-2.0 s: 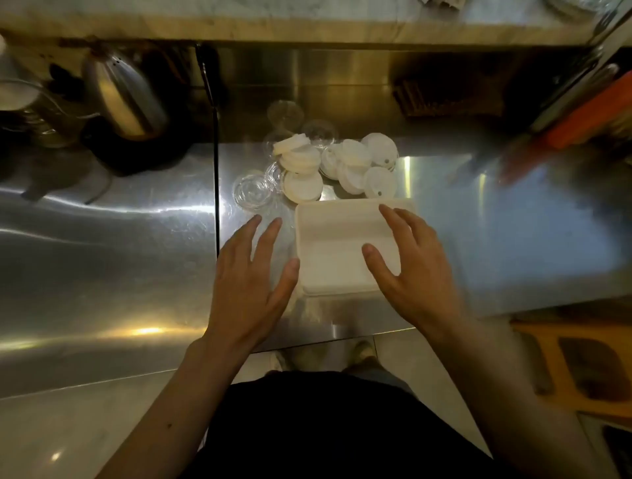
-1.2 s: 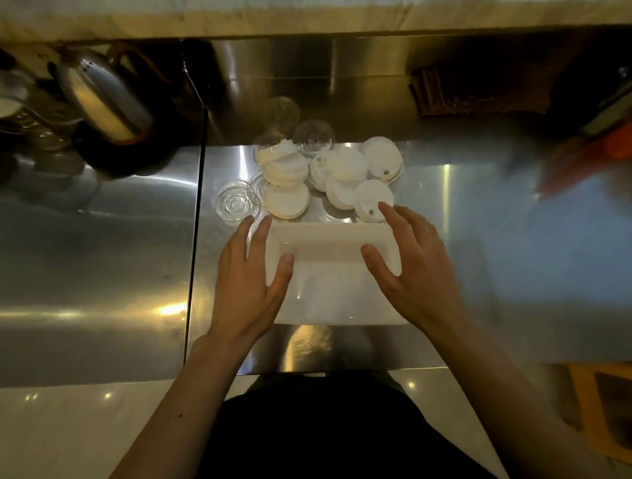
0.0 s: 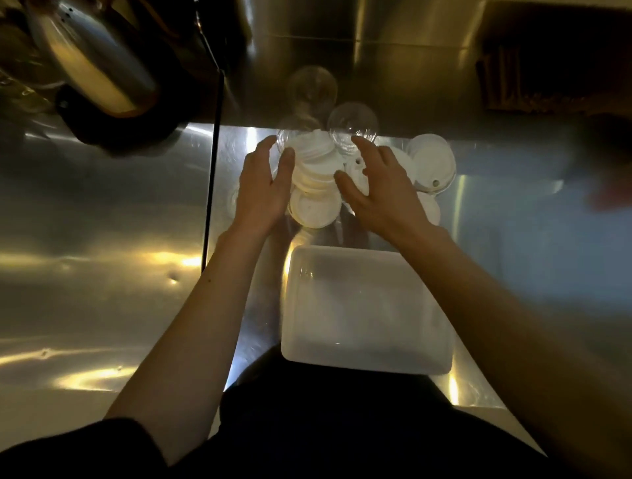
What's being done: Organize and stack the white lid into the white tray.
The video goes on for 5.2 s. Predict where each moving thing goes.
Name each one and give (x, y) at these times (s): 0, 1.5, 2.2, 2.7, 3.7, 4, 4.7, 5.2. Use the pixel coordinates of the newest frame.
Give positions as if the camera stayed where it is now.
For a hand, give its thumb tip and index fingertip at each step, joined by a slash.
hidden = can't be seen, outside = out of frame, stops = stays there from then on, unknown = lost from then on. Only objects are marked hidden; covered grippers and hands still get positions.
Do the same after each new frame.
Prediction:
stack of white cup lids: (316, 158) (314, 160) (340, 237) (384, 285) (352, 306) (339, 305) (329, 319) (312, 333)
left hand: (289, 150)/(276, 136) (291, 168)/(290, 162) (317, 234)/(318, 218) (399, 313)/(362, 276) (364, 340)/(340, 282) (352, 333)/(329, 282) (334, 341)/(325, 299) (309, 354)/(322, 325)
right hand: (336, 171)/(356, 135) (344, 175)/(346, 169) (363, 233)/(358, 217) (419, 290)/(406, 268) (381, 323)/(362, 306) (369, 324)/(351, 316) (354, 350)/(336, 336) (337, 374)/(327, 367)

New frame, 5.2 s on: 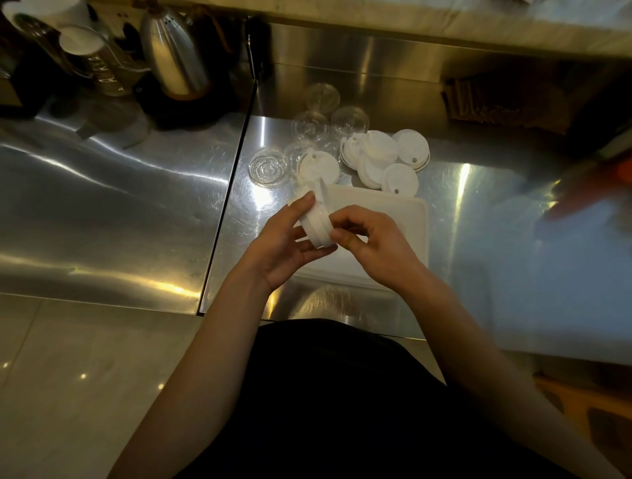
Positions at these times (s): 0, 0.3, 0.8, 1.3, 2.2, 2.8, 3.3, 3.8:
stack of white cup lids: (315, 213) (313, 220) (320, 223) (322, 220) (339, 218) (342, 226) (336, 221) (329, 220)
left hand: (314, 199)/(324, 204) (317, 209)/(322, 214) (326, 215)/(328, 216) (329, 203)/(325, 204) (316, 220)/(319, 215) (322, 239)/(313, 220) (324, 237)/(325, 237) (322, 237)/(325, 232)
right hand: (334, 231)/(326, 223) (328, 242)/(322, 236) (336, 233)/(326, 222) (336, 233)/(327, 223) (368, 210)/(363, 199) (369, 223)/(375, 218) (359, 220)/(361, 216) (351, 221)/(351, 217)

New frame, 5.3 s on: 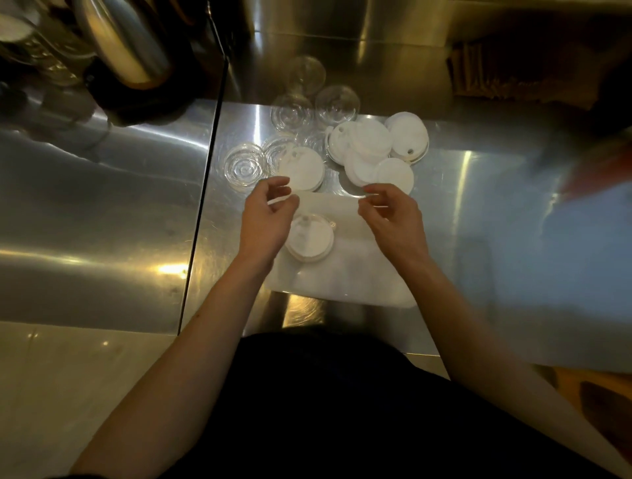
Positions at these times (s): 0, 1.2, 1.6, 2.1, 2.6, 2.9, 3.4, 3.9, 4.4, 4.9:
stack of white cup lids: (301, 169) (307, 163) (306, 160) (308, 140) (317, 176) (313, 178) (321, 186) (325, 195) (334, 194) (334, 200)
stack of white cup lids: (393, 175) (389, 181) (404, 172) (378, 153) (355, 174) (348, 179) (346, 185) (343, 189) (339, 186) (337, 192)
left hand: (295, 196)/(288, 178) (305, 167)/(284, 145) (297, 161)/(280, 141) (301, 148)/(296, 139) (308, 178)/(313, 174) (311, 184)/(315, 179) (323, 187)/(332, 182) (317, 189)/(330, 184) (336, 199)/(332, 181) (325, 198)/(315, 170)
right hand: (366, 198)/(366, 186) (401, 186)/(405, 187) (422, 176)/(417, 174) (396, 163)/(395, 152) (368, 187)/(368, 177) (360, 192)/(370, 168) (360, 191)/(369, 171) (360, 194)/(364, 172) (356, 191)/(363, 168) (365, 188)/(365, 168)

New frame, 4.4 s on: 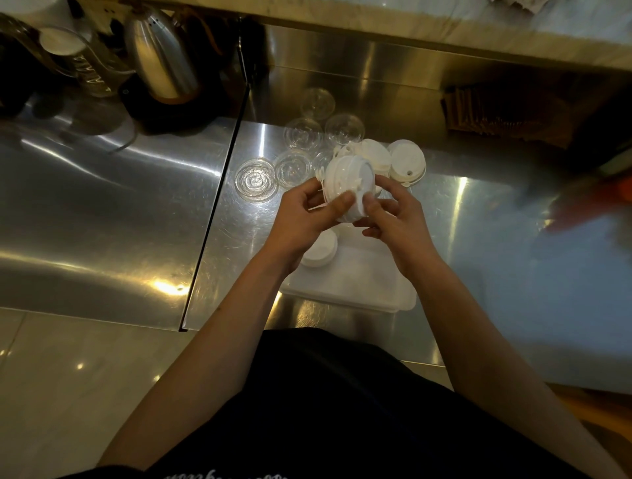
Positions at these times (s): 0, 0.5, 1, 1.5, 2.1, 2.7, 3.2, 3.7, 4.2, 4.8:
stack of white cup lids: (344, 195) (344, 199) (339, 201) (332, 201) (310, 187) (307, 183) (310, 182) (315, 187) (313, 188) (319, 193)
stack of white cup lids: (350, 187) (348, 191) (342, 194) (335, 192) (311, 178) (308, 176) (311, 174) (315, 180) hidden hidden
stack of white cup lids: (373, 154) (373, 154) (373, 154) (373, 154) (373, 154) (366, 156) (349, 152) (337, 174) (329, 178) (323, 178)
left hand: (346, 196)/(343, 183) (337, 196)/(328, 172) (330, 195)/(323, 177) (324, 201)/(322, 191) (300, 189)/(299, 181) (301, 184)/(297, 179) (304, 178)/(301, 175) (315, 183)/(312, 177) (318, 179)/(316, 175) (311, 181)/(311, 176)
right hand: (364, 192)/(370, 175) (372, 189)/(372, 173) (365, 193)/(367, 178) (362, 193)/(365, 182) (369, 165)/(389, 149) (359, 176)/(369, 141) (336, 177)/(351, 132) (327, 187)/(342, 157) (323, 200)/(334, 153) (328, 200)/(338, 150)

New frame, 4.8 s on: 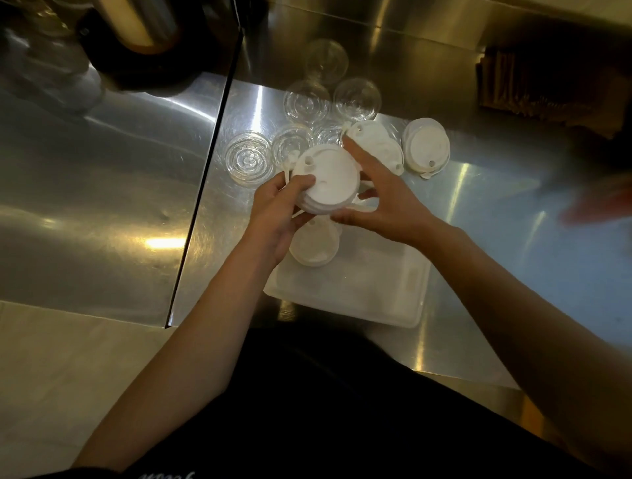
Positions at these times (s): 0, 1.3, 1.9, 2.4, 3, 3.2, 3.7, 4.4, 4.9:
stack of white cup lids: (322, 195) (307, 189) (312, 190) (308, 201) (308, 213) (307, 215) hidden hidden hidden
stack of white cup lids: (328, 176) (311, 173) (318, 177) (317, 194) (315, 202) (313, 205) hidden hidden hidden
stack of white cup lids: (386, 158) (367, 175) (394, 162) (383, 190) (361, 223) (352, 225) (339, 226) (328, 224) (330, 231)
left hand: (314, 181)/(314, 172) (302, 184)/(299, 171) (309, 185)/(303, 173) (311, 204)/(305, 185) (315, 220)/(312, 198) (316, 221)/(315, 202) (314, 217)/(320, 204) (318, 223)/(310, 197) (315, 219)/(313, 198)
right hand: (333, 207)/(349, 142) (370, 179)/(390, 162) (406, 166)/(412, 144) (397, 195)/(400, 184) (383, 207)/(373, 214) (374, 212)/(368, 224) (368, 211)/(356, 221) (355, 221)/(346, 240) (359, 225)/(357, 207)

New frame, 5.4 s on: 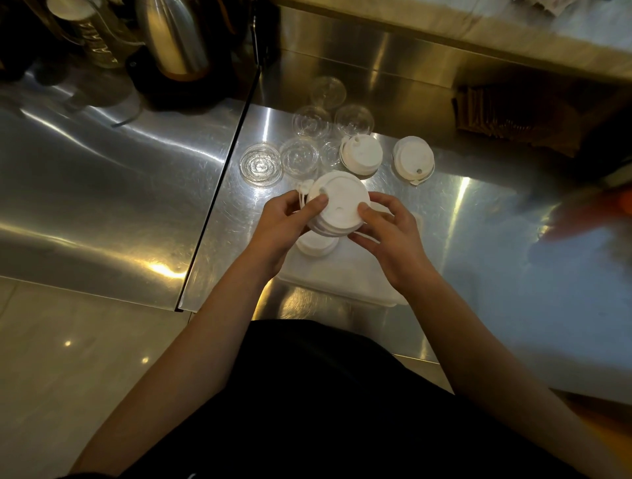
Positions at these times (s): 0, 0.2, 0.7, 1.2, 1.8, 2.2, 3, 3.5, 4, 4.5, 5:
stack of white cup lids: (339, 201) (340, 215) (332, 228) (320, 225) stops
stack of white cup lids: (361, 154) (361, 154) (361, 154) (361, 154) (361, 154) (361, 154) (361, 154) (361, 154) (364, 153) (365, 160) (369, 167)
left hand: (323, 199)/(325, 200) (325, 220)/(324, 214) (321, 231)/(316, 229) (309, 231)/(300, 227) (306, 229)/(299, 229) (309, 234)/(298, 231) (324, 210)/(311, 187) (340, 165)/(338, 151) (371, 152)/(360, 127) (367, 159)/(355, 132) (373, 168)/(362, 144)
right hand: (361, 206)/(364, 196) (361, 218)/(363, 210) (349, 228)/(353, 221) (339, 224)/(338, 218) (333, 222)/(336, 217) (335, 223)/(340, 220) (351, 212)/(353, 199) (378, 183)/(382, 165) (404, 163)/(423, 141) (401, 163)/(429, 147) (408, 158)/(432, 147)

